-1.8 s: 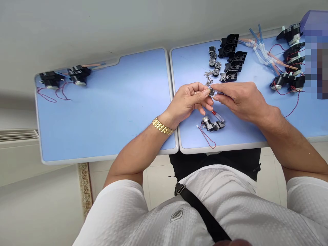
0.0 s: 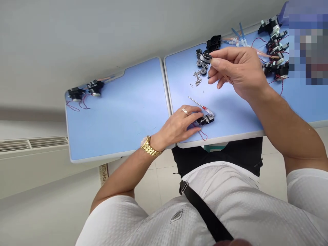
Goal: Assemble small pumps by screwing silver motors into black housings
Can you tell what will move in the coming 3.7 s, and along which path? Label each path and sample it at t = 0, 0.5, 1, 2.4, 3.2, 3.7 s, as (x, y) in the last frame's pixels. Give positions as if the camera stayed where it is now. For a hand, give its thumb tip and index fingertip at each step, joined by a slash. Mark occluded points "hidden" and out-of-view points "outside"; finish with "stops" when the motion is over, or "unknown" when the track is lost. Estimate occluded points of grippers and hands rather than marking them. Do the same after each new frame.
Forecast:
small round pump rotor with clear tubing: (206, 57) (200, 68) (197, 87) (193, 91) (190, 93) (190, 93)
black pump housing with silver motor and red wires: (205, 120) (198, 112) (192, 90) (187, 93) (184, 94) (184, 93)
left hand: (200, 127)/(205, 116) (198, 122)/(196, 114) (190, 93)/(191, 93) (199, 97)/(189, 96) (195, 92)/(187, 97) (190, 91)/(185, 96)
right hand: (206, 58)/(205, 60) (199, 68)/(203, 71) (195, 85)/(195, 86) (197, 88)/(194, 91) (191, 93)/(198, 93) (189, 91)/(196, 89)

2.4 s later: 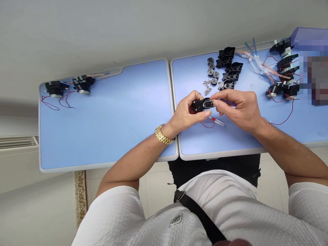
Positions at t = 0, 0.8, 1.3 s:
left hand: (216, 112)/(200, 106) (214, 107)/(198, 108) (206, 104)/(196, 106)
right hand: (213, 102)/(208, 103) (208, 107)/(214, 107) (209, 107)/(211, 103)

